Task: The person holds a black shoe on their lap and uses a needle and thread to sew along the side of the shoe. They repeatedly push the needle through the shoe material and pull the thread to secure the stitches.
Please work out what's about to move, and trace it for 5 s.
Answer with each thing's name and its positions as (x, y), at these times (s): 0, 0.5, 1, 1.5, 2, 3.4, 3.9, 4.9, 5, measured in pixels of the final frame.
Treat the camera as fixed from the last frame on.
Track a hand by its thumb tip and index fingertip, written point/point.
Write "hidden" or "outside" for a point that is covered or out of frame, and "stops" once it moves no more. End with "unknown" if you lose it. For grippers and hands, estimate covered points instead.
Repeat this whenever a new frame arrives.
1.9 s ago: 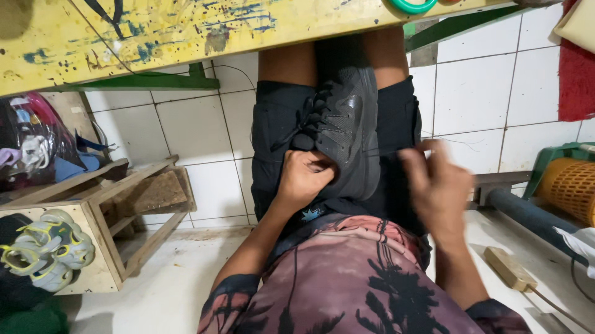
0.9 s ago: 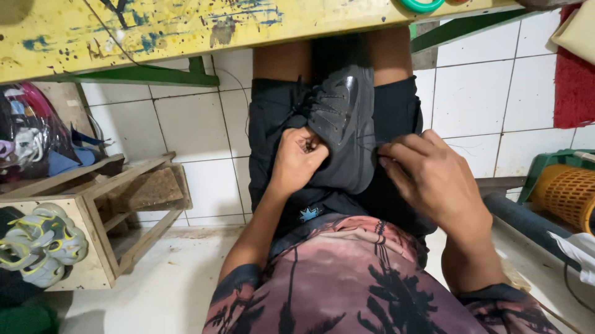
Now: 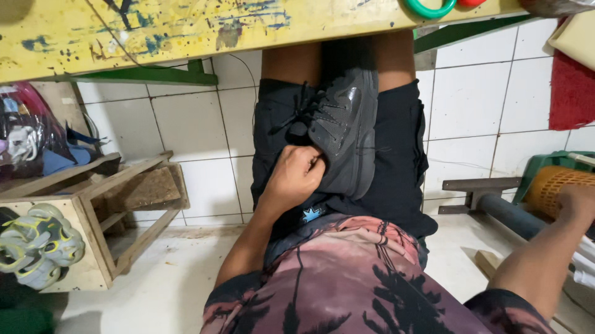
thin dark thread: (395, 149) (276, 151) hidden hidden hidden hidden hidden hidden hidden
left hand: (319, 160)/(306, 169) (311, 160)/(317, 170) (289, 156)/(289, 153) (335, 160)/(337, 144) (335, 155)/(332, 138) (332, 183)/(321, 178) (334, 181)/(325, 179) stops
right hand: (566, 182)/(568, 185) (355, 184)/(380, 159) (353, 185)/(357, 161) (355, 187)/(374, 172) (353, 190)/(372, 176) (350, 176)/(346, 171) (350, 174)/(344, 169) stops

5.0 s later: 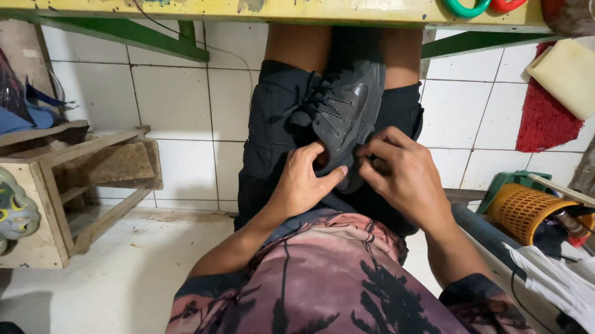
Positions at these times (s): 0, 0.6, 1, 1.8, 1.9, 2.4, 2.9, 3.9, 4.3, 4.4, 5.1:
left hand: (345, 169)/(334, 167) (334, 152)/(320, 167) (311, 159)/(309, 164) (335, 160)/(335, 164) (336, 160)/(335, 163) (336, 159)/(334, 167) (334, 160)/(335, 163) (334, 160)/(329, 160) (329, 148)/(325, 152) (329, 147)/(326, 152) (315, 150)/(319, 151)
right hand: (360, 161)/(359, 157) (363, 164)/(367, 158) (367, 166)/(368, 161) (367, 165)/(370, 158) (365, 164)/(371, 158) (365, 161)/(374, 171) (370, 160)/(386, 173) (364, 168)/(367, 160) (377, 166)/(360, 152) (373, 166)/(361, 156) (380, 170)/(373, 162)

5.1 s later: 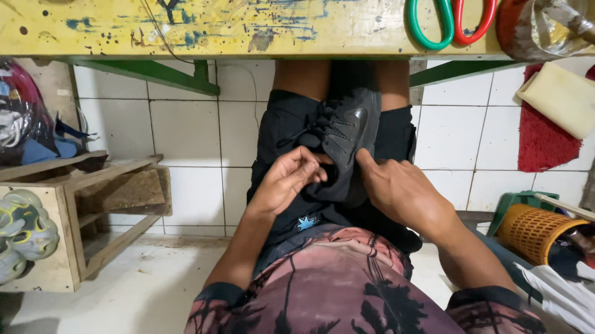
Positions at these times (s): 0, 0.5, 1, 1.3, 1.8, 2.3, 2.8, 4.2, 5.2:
thin dark thread: hidden hidden hidden hidden hidden (372, 169) hidden (317, 166) hidden
left hand: (316, 164)/(319, 165) (336, 168)/(336, 175) (336, 171)/(341, 173) (335, 172)/(338, 175) (336, 172)/(333, 181) (337, 169)/(330, 180) (337, 170)/(327, 182) (288, 170)/(290, 176) (334, 172)/(337, 167)
right hand: (375, 180)/(368, 173) (367, 179)/(367, 171) (366, 175)/(375, 175) (373, 172)/(389, 187) (387, 177)/(380, 183) (382, 186)/(378, 173) (372, 168)/(370, 167) (350, 199)/(370, 206) (350, 199)/(354, 183)

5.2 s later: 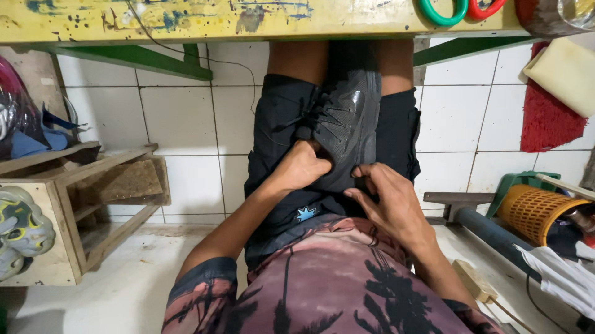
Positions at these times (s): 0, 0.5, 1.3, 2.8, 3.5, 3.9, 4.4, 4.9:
sewing needle (awl): hidden hidden (374, 170) (365, 162) hidden hidden hidden hidden
left hand: (332, 160)/(335, 156) (333, 161)/(340, 148) (335, 161)/(345, 151) (337, 163)/(341, 146) (337, 161)/(338, 151) (337, 160)/(342, 155) (330, 165)/(328, 172) (323, 149)/(330, 149)
right hand: (349, 191)/(354, 174) (355, 197)/(359, 173) (382, 182)/(376, 174) (370, 173)/(368, 171) (355, 164)/(364, 169) (355, 166)/(363, 170) (357, 174)/(366, 174) (376, 172)/(372, 167)

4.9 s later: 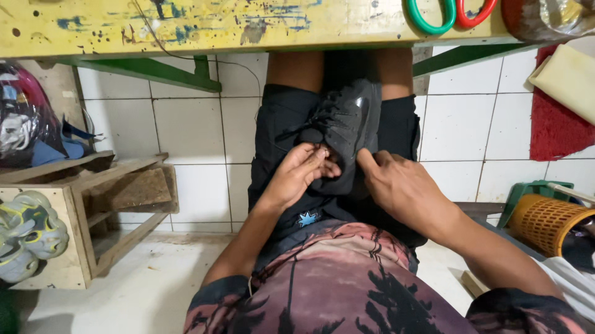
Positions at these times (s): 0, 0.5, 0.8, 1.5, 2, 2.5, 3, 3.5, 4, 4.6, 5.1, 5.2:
black shoe: (348, 134) (346, 134) (345, 137) (342, 144) (340, 138) (339, 141) (342, 135) stops
left hand: (324, 153)/(330, 152) (335, 160)/(338, 158) (334, 167)/(340, 168) (329, 172)/(332, 176) (313, 152)/(311, 157) (334, 172)/(343, 167) (337, 169)/(343, 156) (329, 174)/(336, 173) (335, 173)/(341, 167) (335, 174)/(333, 177) (334, 170)/(327, 176) (334, 169)/(327, 176)
right hand: (375, 174)/(371, 169) (364, 179)/(367, 170) (366, 181)/(368, 173) (405, 180)/(410, 181) (361, 194)/(357, 187) (363, 191)/(358, 185) (351, 181)/(354, 175) (363, 191)/(364, 180) (361, 174)/(373, 177) (376, 185)/(368, 189) (383, 201)/(378, 161) (385, 196)/(380, 166)

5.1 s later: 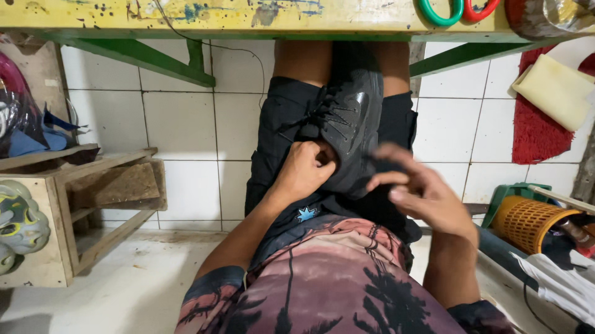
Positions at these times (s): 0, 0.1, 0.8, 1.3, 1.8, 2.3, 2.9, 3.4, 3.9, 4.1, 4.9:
sewing needle (awl): hidden hidden hidden hidden hidden hidden hidden hidden hidden (380, 166) (368, 164)
thin dark thread: hidden hidden (367, 159) (409, 164) hidden hidden hidden hidden (369, 161) (366, 163) hidden
left hand: (338, 160)/(330, 167) (339, 159)/(331, 167) (327, 144)/(325, 157) (324, 151)/(325, 155) (312, 149)/(321, 156) (314, 157)/(324, 149) (333, 165)/(331, 161) (331, 163)/(334, 164) (297, 148)/(294, 136) (348, 176)/(334, 167) (348, 173)/(333, 176)
right hand: (391, 188)/(385, 149) (393, 183)/(387, 155) (388, 181)/(393, 191) (513, 211)/(510, 217) (351, 186)/(377, 157) (349, 188)/(356, 158) (353, 189)/(368, 186) (358, 191)/(369, 178) (443, 166)/(438, 155) (392, 178)/(386, 165) (382, 174)/(369, 165)

